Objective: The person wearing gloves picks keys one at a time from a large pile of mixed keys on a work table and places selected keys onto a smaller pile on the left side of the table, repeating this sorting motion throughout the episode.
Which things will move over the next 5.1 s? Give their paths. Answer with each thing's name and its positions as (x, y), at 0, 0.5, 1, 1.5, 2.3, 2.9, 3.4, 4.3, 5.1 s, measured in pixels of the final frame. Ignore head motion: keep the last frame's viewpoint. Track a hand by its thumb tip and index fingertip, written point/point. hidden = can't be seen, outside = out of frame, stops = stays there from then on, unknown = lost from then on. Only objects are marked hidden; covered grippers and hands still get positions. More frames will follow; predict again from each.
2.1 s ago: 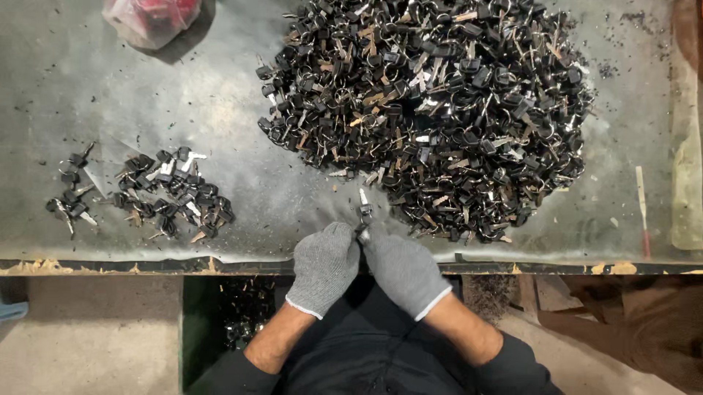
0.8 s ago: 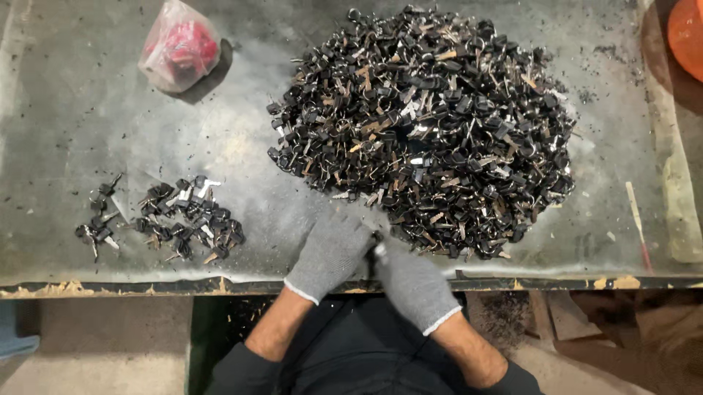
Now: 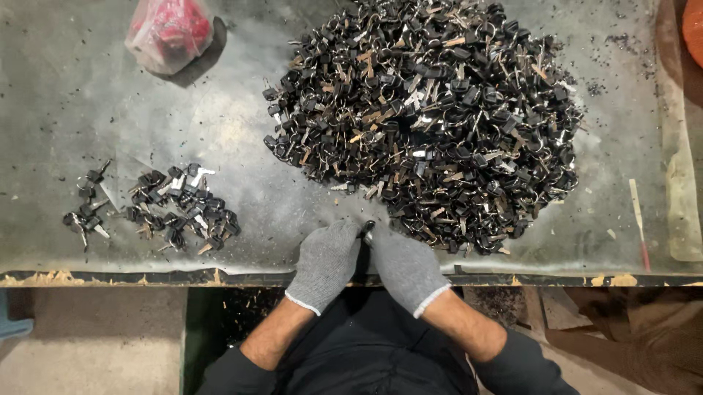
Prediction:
black-headed keys on a ring: (366, 229) (363, 227) (364, 232) (366, 226) (372, 226) (366, 220) (364, 236) (306, 214) (223, 182)
black-headed keys on a ring: (348, 188) (348, 188) (348, 188) (348, 188) (348, 188) (348, 188) (348, 188) (348, 188) (367, 235)
small metal hand tool: (369, 236) (374, 241) (373, 240) (370, 237) (377, 237) (363, 243) (373, 247) (376, 242) (366, 251)
left hand: (355, 241)/(354, 234) (354, 241)/(353, 234) (357, 244)/(356, 230) (350, 248)/(356, 233) (358, 244)/(358, 235) (346, 253)/(357, 227) (349, 248)/(347, 241) (321, 231)/(315, 236) (357, 240)/(362, 226)
right hand: (383, 249)/(385, 239) (382, 248)/(389, 242) (375, 251)/(384, 228) (374, 245)/(388, 230) (375, 250)/(386, 233) (372, 253)/(375, 244) (374, 260)/(381, 235) (375, 258)/(382, 234) (375, 269)/(378, 258)

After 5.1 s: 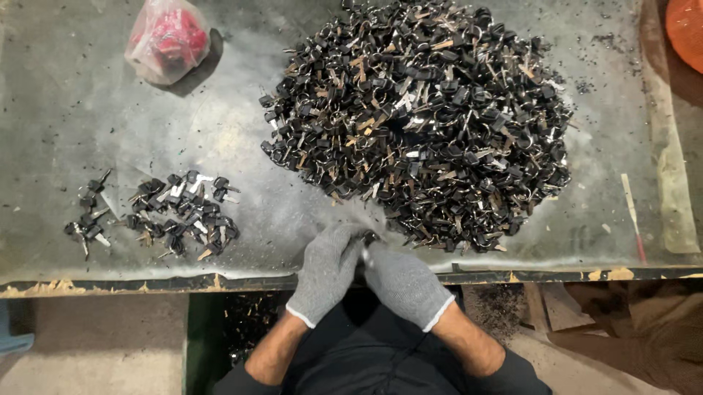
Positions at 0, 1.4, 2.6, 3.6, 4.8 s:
small metal hand tool: (366, 253) (363, 248) (375, 242) (367, 242) (382, 247)
left hand: (356, 241)/(361, 227) (348, 257)/(358, 230) (360, 253)/(348, 255) (354, 246)/(352, 239) (352, 247)/(351, 234)
right hand: (375, 271)/(378, 260) (378, 259)/(382, 241) (376, 259)/(386, 240) (371, 255)/(376, 239) (374, 258)/(377, 232)

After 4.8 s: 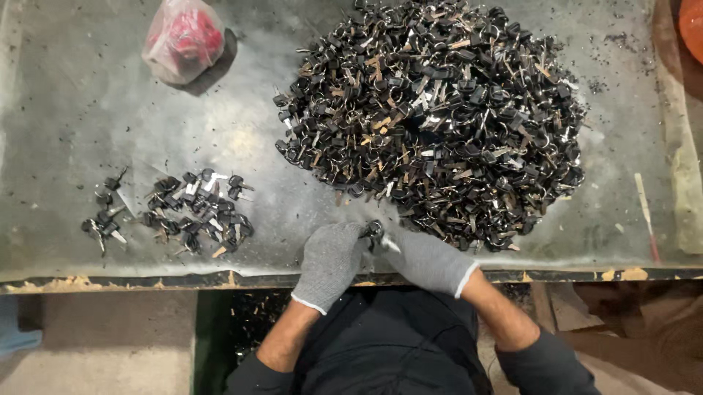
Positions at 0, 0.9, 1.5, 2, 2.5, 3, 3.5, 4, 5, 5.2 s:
black-headed keys on a ring: (373, 232) (376, 232) (376, 224) (373, 236) (378, 239) (253, 219) stops
small metal hand tool: (392, 246) (380, 242) (372, 247) (380, 252) (381, 246) (382, 241) (389, 236) (373, 239) (372, 235) (377, 239)
left hand: (362, 246)/(361, 233) (366, 249)/(367, 239) (356, 253)/(369, 230) (362, 251)/(357, 246) (367, 254)/(362, 255) (363, 197)/(349, 182) (360, 251)/(374, 225) (356, 245)/(359, 237) (356, 244)/(359, 235) (357, 251)/(359, 235)
right hand: (384, 257)/(386, 231) (387, 254)/(392, 213) (381, 254)/(391, 223) (391, 261)/(394, 258) (386, 253)/(398, 240) (384, 256)/(390, 238) (397, 257)/(405, 252) (375, 250)/(391, 213) (382, 244)/(389, 239) (385, 247)/(396, 213)

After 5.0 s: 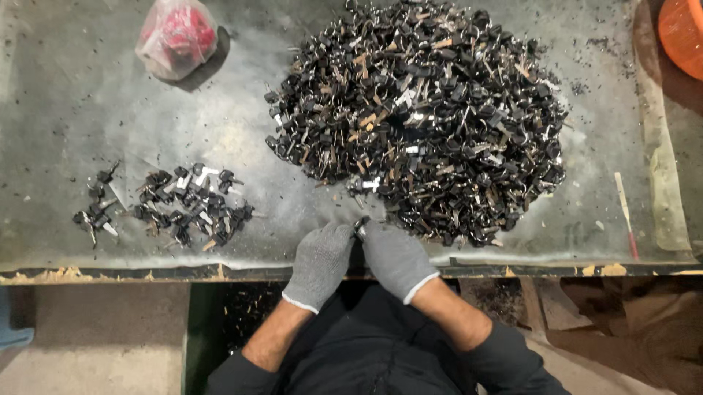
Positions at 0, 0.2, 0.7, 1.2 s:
right hand: (371, 240)/(379, 235) (374, 243)/(386, 210) (376, 256)/(378, 249) (372, 253)/(381, 225)

